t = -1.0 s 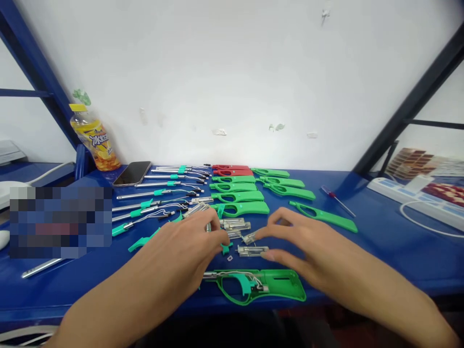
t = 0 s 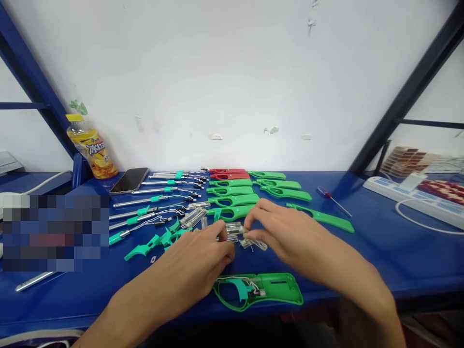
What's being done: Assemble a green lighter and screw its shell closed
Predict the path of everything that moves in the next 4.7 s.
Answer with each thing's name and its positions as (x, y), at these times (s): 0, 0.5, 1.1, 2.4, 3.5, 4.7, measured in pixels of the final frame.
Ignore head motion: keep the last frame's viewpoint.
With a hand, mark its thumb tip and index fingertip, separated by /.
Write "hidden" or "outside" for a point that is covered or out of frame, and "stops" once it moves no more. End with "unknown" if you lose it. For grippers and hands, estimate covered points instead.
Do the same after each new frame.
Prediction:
clear plastic fuel tank: (253, 242) (245, 210) (241, 206) (237, 222) (234, 225) (230, 219)
small metal valve lever: hidden hidden (218, 203) (228, 227) (226, 226) (219, 220)
left hand: (220, 253)/(226, 268) (217, 221)/(221, 225) (215, 206)/(218, 208) (231, 215)/(228, 234) (226, 223)/(206, 247) (224, 215)/(212, 232)
right hand: (251, 232)/(250, 236) (240, 207)/(242, 206) (232, 217)/(238, 213) (228, 231)/(237, 225) (243, 219)/(252, 234) (228, 217)/(236, 221)

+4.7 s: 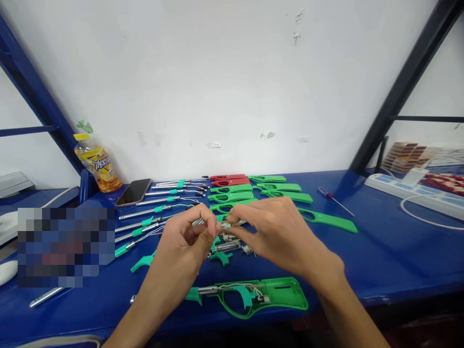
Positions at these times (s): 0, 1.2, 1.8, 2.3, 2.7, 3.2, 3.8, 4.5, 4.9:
clear plastic fuel tank: (231, 226) (263, 262) (259, 257) (258, 248) (256, 238) (260, 243) (262, 249) stops
left hand: (223, 223)/(212, 240) (239, 263)/(250, 269) (234, 253)/(246, 263) (240, 267)/(248, 257) (238, 256)/(246, 259) (241, 253)/(249, 261) (238, 254)/(246, 267) (238, 256)/(247, 270) (233, 252)/(239, 263)
right hand: (228, 224)/(237, 227) (267, 285)/(272, 282) (258, 268)/(269, 274) (256, 255)/(263, 265) (251, 250)/(265, 252) (251, 258)/(256, 261) (254, 264)/(258, 268) (253, 269)/(260, 271) (252, 264)/(255, 266)

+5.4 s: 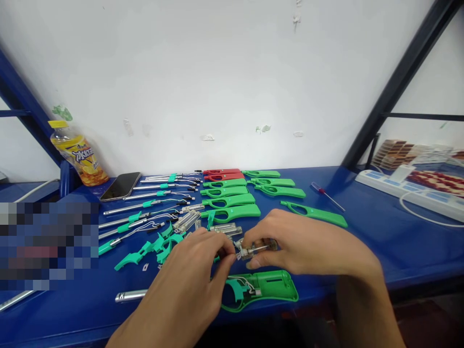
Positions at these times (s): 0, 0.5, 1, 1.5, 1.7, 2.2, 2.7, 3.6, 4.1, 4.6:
clear plastic fuel tank: (256, 249) (256, 250) (255, 254) (264, 258) (268, 263) (270, 281) (271, 274) (271, 267) (270, 269) (268, 271)
left hand: (228, 251)/(232, 266) (229, 251)/(234, 267) (221, 245)/(231, 252) (216, 293)/(230, 274) (219, 301)/(233, 281) (214, 296)/(229, 276) (211, 295)/(229, 274) stops
right hand: (246, 272)/(259, 270) (247, 275)/(262, 267) (246, 278)/(249, 272) (256, 270)/(262, 268) (256, 273)/(260, 277) (261, 288)/(246, 278) (264, 279)/(254, 270) (263, 272)/(255, 270) (262, 271)/(248, 266) (264, 272)/(246, 267)

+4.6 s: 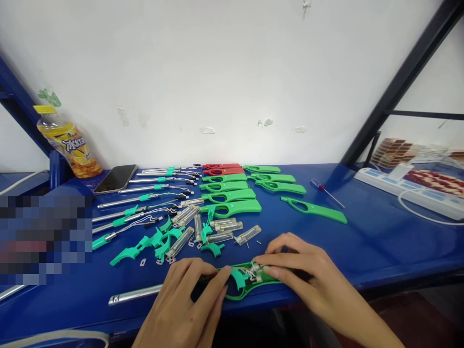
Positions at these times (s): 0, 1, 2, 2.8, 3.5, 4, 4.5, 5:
green lighter shell cover: (315, 209) (315, 209) (315, 209) (315, 209) (315, 209) (315, 209) (316, 214) (305, 225)
left hand: (211, 287)/(230, 269) (210, 285)/(231, 269) (208, 286)/(233, 265) (213, 284)/(230, 262) (227, 293)/(236, 269) (227, 293)/(236, 270) (219, 293)/(231, 267) (197, 278)/(212, 247)
right hand: (266, 268)/(248, 263) (268, 270)/(250, 267) (267, 275)/(246, 273) (266, 277)/(247, 275) (267, 275)/(247, 273) (317, 224)/(306, 216) (322, 216)/(318, 213) (320, 240)/(311, 225)

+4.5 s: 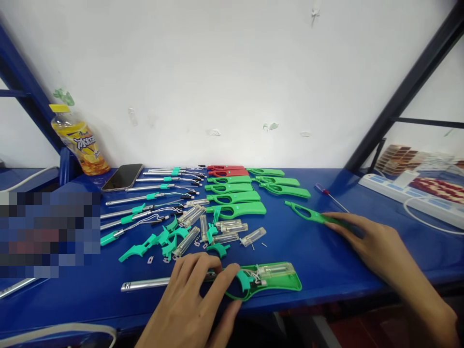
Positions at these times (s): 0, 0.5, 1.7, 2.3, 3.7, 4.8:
green lighter shell cover: (320, 217) (310, 229) (254, 276) (254, 277) (256, 278) (262, 277)
left hand: (226, 293)/(237, 267) (205, 276)/(220, 247) (196, 278)/(219, 264) (195, 280)/(220, 267) (194, 277)/(220, 269) (191, 278)/(205, 256)
right hand: (327, 220)/(323, 217) (326, 243)/(316, 229) (278, 287)/(256, 269) (277, 288)/(256, 269) (269, 288)/(258, 283) (276, 289)/(272, 274)

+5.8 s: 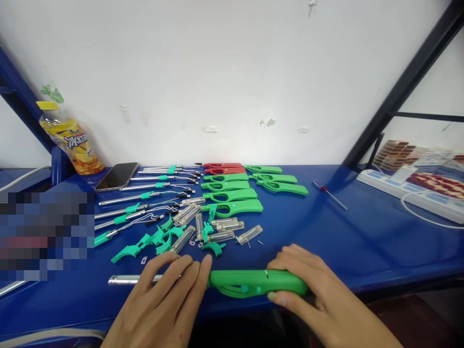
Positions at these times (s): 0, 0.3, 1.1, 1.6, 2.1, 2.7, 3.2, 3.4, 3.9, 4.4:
left hand: (188, 293)/(214, 266) (196, 299)/(215, 270) (193, 294)/(220, 278) (192, 291)/(217, 272) (177, 284)/(211, 264) (195, 283)/(217, 260) (208, 276)/(219, 256) (206, 281)/(217, 262) (209, 292)/(218, 273) (208, 286)/(218, 272)
right hand: (267, 292)/(266, 286) (267, 295)/(265, 291) (272, 306)/(262, 288) (266, 304)/(259, 292) (264, 285)/(262, 280) (271, 285)/(270, 266) (275, 278)/(265, 260) (267, 298)/(264, 264) (264, 307)/(259, 282) (259, 289)/(254, 271)

